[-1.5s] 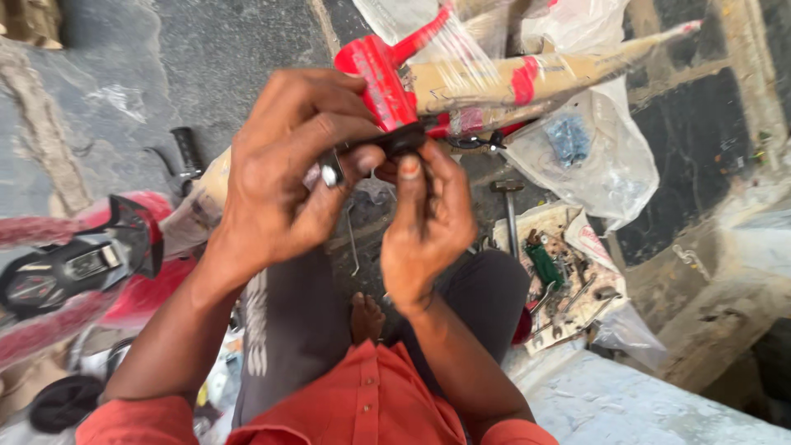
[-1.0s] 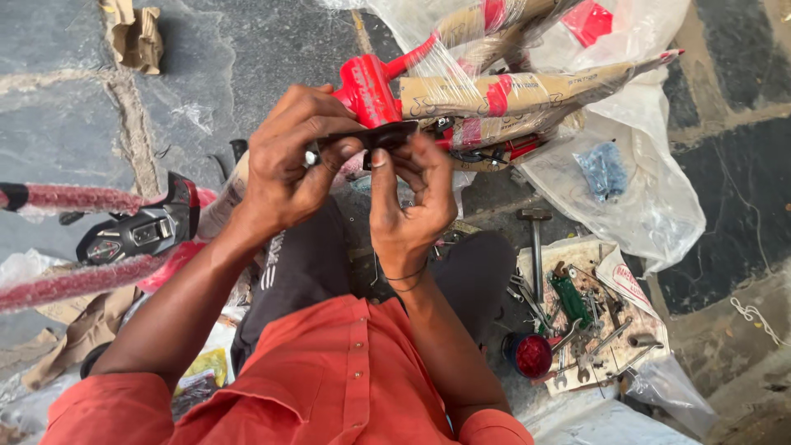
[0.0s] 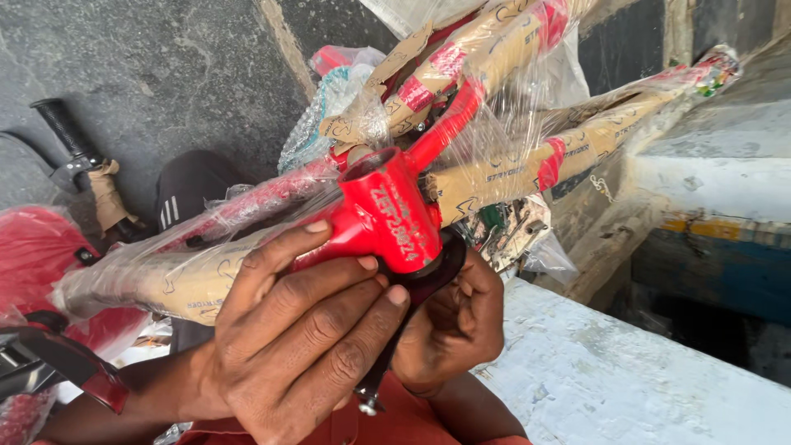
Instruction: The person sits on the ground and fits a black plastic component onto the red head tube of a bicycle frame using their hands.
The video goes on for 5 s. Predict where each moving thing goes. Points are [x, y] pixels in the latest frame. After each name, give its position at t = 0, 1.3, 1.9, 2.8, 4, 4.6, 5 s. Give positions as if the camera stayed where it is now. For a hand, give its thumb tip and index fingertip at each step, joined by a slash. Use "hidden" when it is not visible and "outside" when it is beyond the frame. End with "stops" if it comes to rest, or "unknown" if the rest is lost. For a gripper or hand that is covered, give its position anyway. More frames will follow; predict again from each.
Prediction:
black plastic two-armed bracket: [428, 279] [409, 292] [412, 294] [444, 281] [425, 277] [410, 283] [420, 292]
left hand: [378, 359]/[394, 288] [371, 404]/[384, 351] [368, 360]/[369, 329] [330, 376]/[288, 311] outside/[317, 307] outside/[327, 313] [376, 394]/[343, 322]
right hand: [413, 283]/[452, 244] [431, 288]/[450, 240] [433, 292]/[427, 250] [491, 296]/[444, 280] [432, 278]/[443, 246] [412, 294]/[441, 250] [389, 295]/[454, 257]

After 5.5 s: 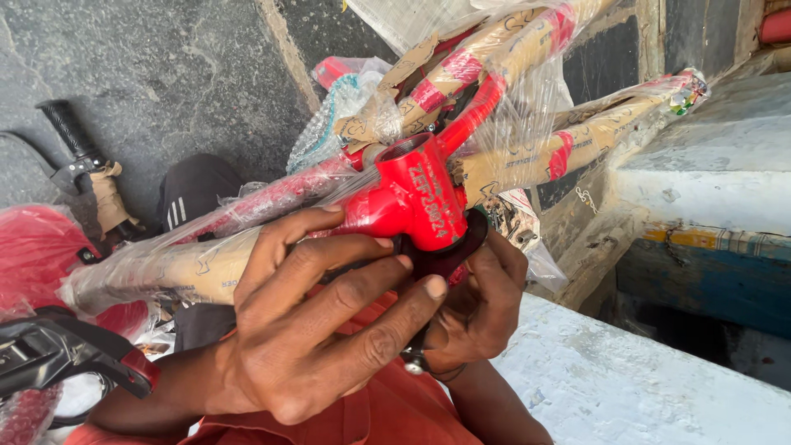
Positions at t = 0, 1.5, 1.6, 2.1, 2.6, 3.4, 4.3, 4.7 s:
left hand: [400, 337]/[432, 281] [437, 337]/[433, 286] [443, 332]/[431, 285] [420, 337]/[429, 296] [440, 335]/[431, 293] stops
right hand: [406, 269]/[479, 237] [407, 277]/[454, 232] [439, 274]/[452, 236] [488, 246]/[422, 257] [443, 266]/[429, 247] [492, 280]/[467, 274] [433, 274]/[451, 237] [444, 267]/[449, 238]

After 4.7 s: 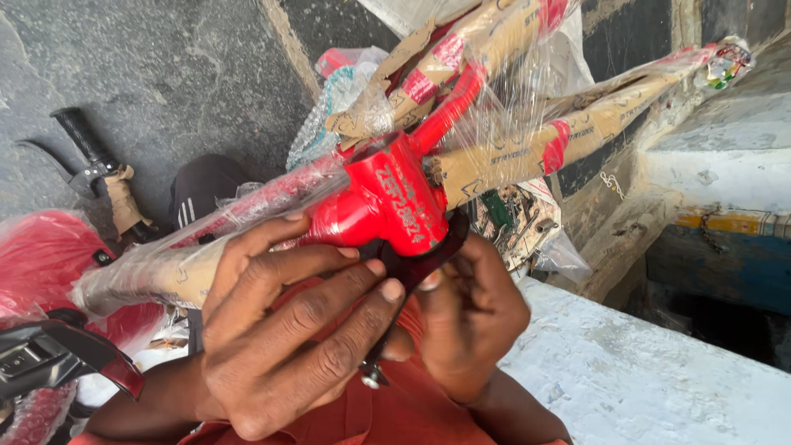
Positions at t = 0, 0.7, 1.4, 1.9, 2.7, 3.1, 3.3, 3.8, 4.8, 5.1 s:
left hand: [416, 340]/[393, 285] [420, 336]/[396, 281] [394, 338]/[398, 286] [380, 321]/[400, 275] [388, 294]/[392, 270] [379, 311]/[387, 267] [384, 305]/[391, 264] [378, 287]/[380, 262] [375, 307]/[386, 262] [373, 316]/[384, 261]
right hand: [432, 264]/[438, 234] [461, 245]/[437, 252] [465, 234]/[448, 229] [413, 262]/[425, 225] [463, 238]/[410, 259] [420, 273]/[420, 260] [410, 267]/[428, 256] [466, 237]/[439, 238] [459, 262]/[439, 261] [461, 254]/[406, 256]

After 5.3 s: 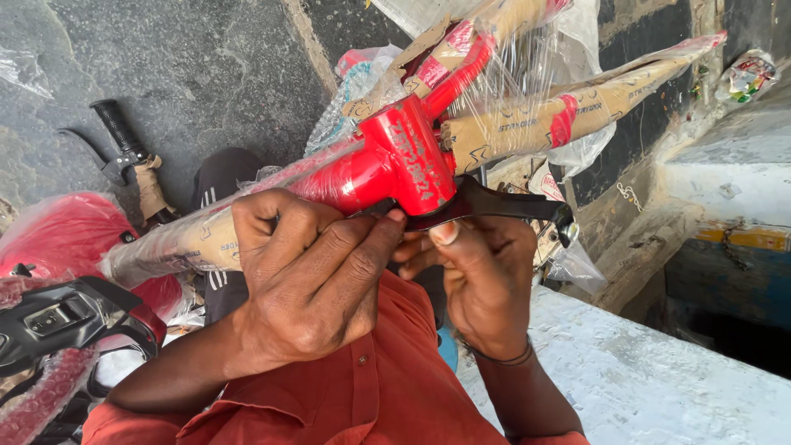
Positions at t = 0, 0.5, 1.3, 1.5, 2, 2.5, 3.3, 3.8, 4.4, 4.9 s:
black plastic two-armed bracket: [440, 215] [434, 212] [437, 219] [431, 215] [428, 208] [413, 217] [401, 203] [403, 205] [410, 199] [427, 209]
black bearing cup with red grease: hidden hidden hidden hidden hidden [434, 210] [409, 199] [425, 203] hidden hidden
left hand: [379, 263]/[391, 210] [377, 245]/[390, 210] [372, 268]/[385, 209] [371, 258]/[383, 204] [381, 244]/[397, 207] [371, 256]/[387, 204] [377, 245]/[385, 181] [384, 229]/[388, 167] [385, 216]/[371, 179] [363, 226]/[354, 193]
right hand: [446, 224]/[418, 215] [479, 220]/[450, 213] [431, 232]/[418, 227] [411, 229]/[436, 209] [435, 217]/[413, 208] [411, 218]/[443, 192] [451, 184]/[392, 206] [404, 217]/[412, 200] [440, 190]/[390, 202] [466, 211]/[421, 227]

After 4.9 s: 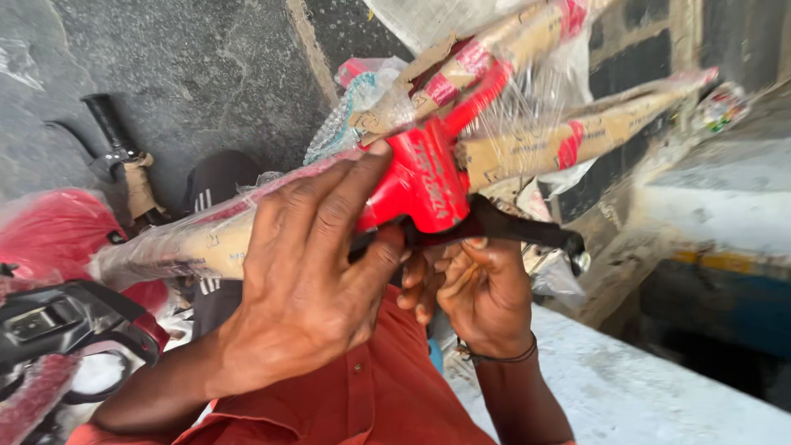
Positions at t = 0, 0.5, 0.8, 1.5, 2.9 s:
black plastic two-armed bracket: [447, 234] [437, 240] [430, 234] [442, 236] [447, 246]
left hand: [388, 249]/[383, 218] [378, 246]/[377, 211] [394, 271]/[391, 231] [439, 266]/[446, 235] [448, 273]/[471, 262]
right hand: [482, 235]/[439, 250] [459, 250]/[437, 226] [421, 246]/[447, 235] [443, 243]/[455, 210] [448, 239]/[451, 209]

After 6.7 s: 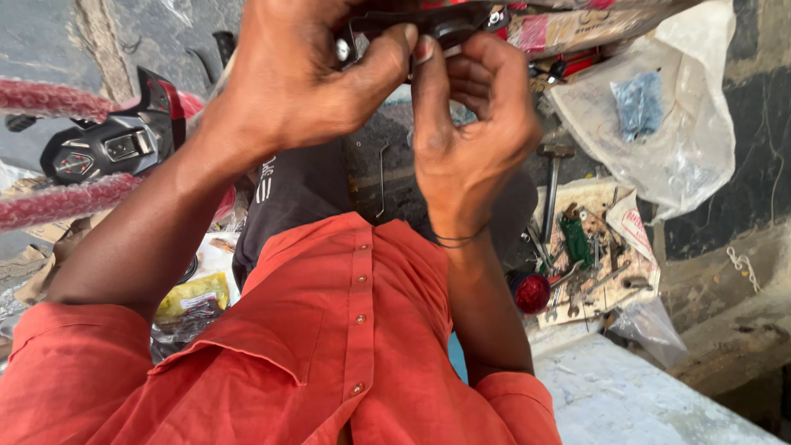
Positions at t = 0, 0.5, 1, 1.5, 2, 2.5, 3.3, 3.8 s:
black plastic two-armed bracket: [433, 17] [431, 30] [451, 25] [451, 25] [446, 30] [433, 24] [485, 185] [469, 223]
black bearing cup with red grease: [452, 31] [461, 36] [469, 41] [472, 47] [464, 45] [474, 115] [486, 196] [469, 223]
left hand: [391, 35]/[412, 19] [351, 65]/[417, 14] [394, 65]/outside [370, 72]/outside [373, 81]/[409, 1] [373, 45]/outside [433, 186]/[440, 179] [406, 142]/[419, 168]
right hand: [434, 48]/[458, 49] [472, 35]/[463, 73] [440, 53]/[483, 19] [440, 67]/[473, 48] [431, 57]/[464, 47] [468, 41]/[431, 59] [550, 209]/[490, 153] [495, 250]/[486, 187]

